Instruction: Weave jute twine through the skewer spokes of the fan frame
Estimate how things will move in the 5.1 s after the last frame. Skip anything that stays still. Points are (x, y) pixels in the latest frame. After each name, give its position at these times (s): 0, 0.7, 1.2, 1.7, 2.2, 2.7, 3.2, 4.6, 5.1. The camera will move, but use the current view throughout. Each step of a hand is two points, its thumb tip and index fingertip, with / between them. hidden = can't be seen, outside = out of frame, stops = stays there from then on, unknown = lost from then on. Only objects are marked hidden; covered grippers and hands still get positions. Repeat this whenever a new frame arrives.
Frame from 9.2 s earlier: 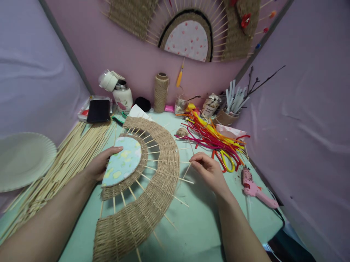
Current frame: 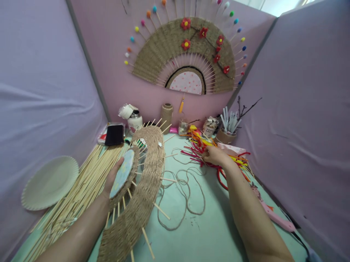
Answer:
woven jute fan frame with blue floral center: hidden (143, 184) (150, 185) (152, 186) (143, 184) (142, 185) (149, 188) (160, 196) (162, 196)
loose strand of jute twine: (183, 186) (183, 177) (189, 161) (188, 169) (186, 180) (188, 183) (191, 174) (199, 167) (195, 159)
small ball of jute twine: (206, 155) (172, 134) stops
right hand: (205, 157)/(206, 156) (171, 151)/(164, 150) (186, 141)/(185, 142) (178, 152)/(179, 154) (238, 130)/(231, 126) (180, 166)/(172, 159) (179, 152)/(180, 158) (184, 152)/(186, 156) (187, 145)/(187, 149)

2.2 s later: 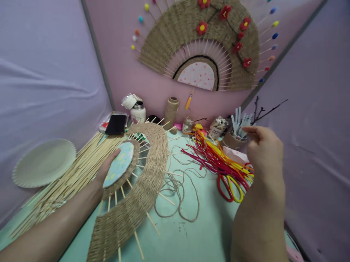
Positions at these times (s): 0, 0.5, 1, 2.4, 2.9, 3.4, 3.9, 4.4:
woven jute fan frame with blue floral center: (135, 178) (134, 179) (140, 183) (150, 194) (151, 195) (151, 195) (151, 200) (150, 204)
loose strand of jute twine: (180, 182) (179, 187) (184, 178) (195, 171) (192, 161) (191, 146) (190, 156) (187, 150)
left hand: (122, 153)/(130, 150) (121, 153)/(131, 151) (127, 157)/(136, 155) (129, 171)/(138, 171) (133, 172)/(144, 163) (133, 174)/(143, 167) (132, 179)/(145, 170) (130, 183)/(145, 174)
right hand: (249, 135)/(241, 129) (173, 167)/(166, 157) (175, 151)/(175, 157) (181, 152)/(183, 156) (186, 145)/(186, 148) (192, 139)/(194, 143) (183, 148)/(186, 151) (186, 142)/(187, 144)

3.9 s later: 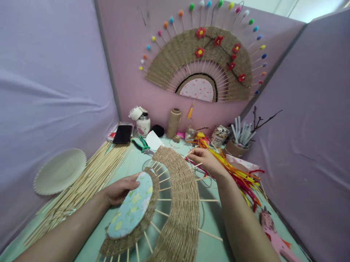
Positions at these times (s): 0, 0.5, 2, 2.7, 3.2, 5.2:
woven jute fan frame with blue floral center: (157, 207) (157, 212) (156, 218) (159, 220) (160, 220) hidden
loose strand of jute twine: (194, 164) (191, 158) (184, 157) (179, 157) (173, 154) (177, 153)
left hand: (139, 186)/(151, 177) (138, 190)/(152, 181) (138, 196)/(153, 186) (140, 202)/(155, 193) (139, 205)/(154, 197) unknown
right hand: (187, 156)/(190, 159) (190, 150)/(190, 152) (180, 153)/(184, 159) (178, 155)/(179, 158) (172, 155)/(176, 157) (176, 147)/(177, 153)

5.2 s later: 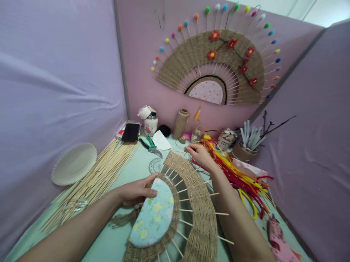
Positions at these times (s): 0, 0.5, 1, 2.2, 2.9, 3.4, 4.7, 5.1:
woven jute fan frame with blue floral center: hidden (176, 212) (178, 207) (178, 200) (177, 195) (176, 196) (177, 202) (178, 200)
loose strand of jute twine: (185, 153) (190, 151) (189, 153) (194, 151) (199, 146) (195, 147) (191, 157) (192, 154)
right hand: (184, 147)/(184, 153) (199, 140)/(191, 149) (199, 140)/(190, 155) (207, 138)/(194, 151) (200, 142)/(197, 149) (203, 141)/(196, 148) (199, 147)/(190, 161) (208, 141)/(192, 155)

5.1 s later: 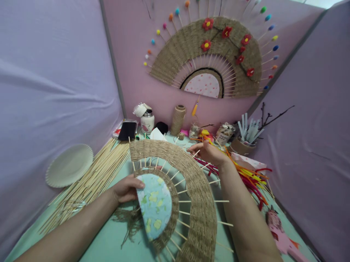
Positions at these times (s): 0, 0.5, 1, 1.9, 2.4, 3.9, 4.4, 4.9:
woven jute fan frame with blue floral center: (175, 196) (174, 190) (171, 182) (174, 178) (173, 172) (174, 158) (186, 130) (166, 122)
loose strand of jute twine: (189, 151) (192, 146) (195, 143) (193, 141) (196, 141) (209, 136) (241, 124) (215, 158)
left hand: (145, 187)/(160, 169) (144, 186)/(158, 165) (144, 180)/(157, 164) (144, 173)/(155, 160) (143, 168)/(155, 165) (149, 165)/(154, 156) (160, 132)/(167, 127) (143, 125)/(147, 120)
right hand: (204, 137)/(189, 151) (199, 138)/(192, 147) (198, 138)/(197, 144) (206, 135)/(196, 143) (211, 132)/(196, 145) (231, 128)/(209, 136) (275, 120)/(230, 121) (228, 123)/(221, 128)

